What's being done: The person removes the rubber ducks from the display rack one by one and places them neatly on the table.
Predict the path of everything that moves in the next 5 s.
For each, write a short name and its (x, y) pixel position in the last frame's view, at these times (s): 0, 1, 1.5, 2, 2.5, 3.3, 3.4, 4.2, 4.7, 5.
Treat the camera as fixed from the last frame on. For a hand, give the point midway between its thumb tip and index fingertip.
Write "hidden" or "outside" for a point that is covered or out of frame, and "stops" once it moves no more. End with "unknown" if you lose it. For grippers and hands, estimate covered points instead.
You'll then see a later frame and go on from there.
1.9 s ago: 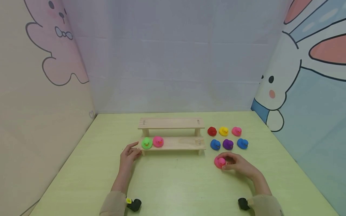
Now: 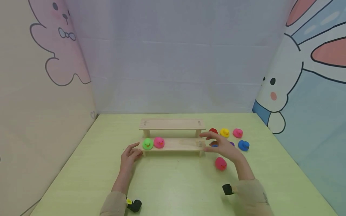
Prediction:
right hand: (201, 142) (168, 136) (158, 138) (157, 141) stops

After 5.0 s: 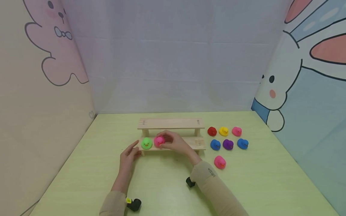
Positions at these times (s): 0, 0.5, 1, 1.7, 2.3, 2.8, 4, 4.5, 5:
pink rubber duck: (159, 142) (159, 142) (159, 142) (170, 142) (190, 143) (210, 146) (234, 157) (235, 160) (235, 162)
right hand: (157, 142) (157, 142) (157, 142) (167, 142) (188, 143) (209, 146) (233, 155) (233, 159) (234, 160)

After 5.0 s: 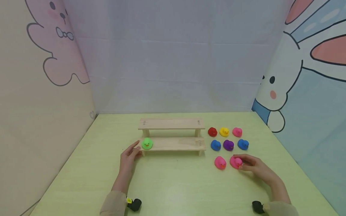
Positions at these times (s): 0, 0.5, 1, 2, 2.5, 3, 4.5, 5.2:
right hand: (235, 160) (235, 160) (235, 161) (234, 157) (225, 150) (205, 145) (146, 138) (144, 144)

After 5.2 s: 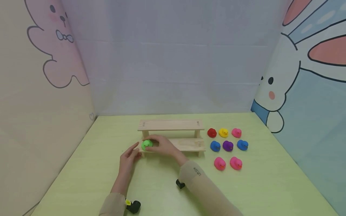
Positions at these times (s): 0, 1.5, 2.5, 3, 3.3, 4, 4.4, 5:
green rubber duck: (147, 145) (149, 143) (149, 143) (152, 144) (164, 145) (223, 147) (244, 147) (251, 155)
right hand: (143, 145) (146, 143) (145, 143) (150, 144) (161, 145) (222, 145) (243, 147) (250, 153)

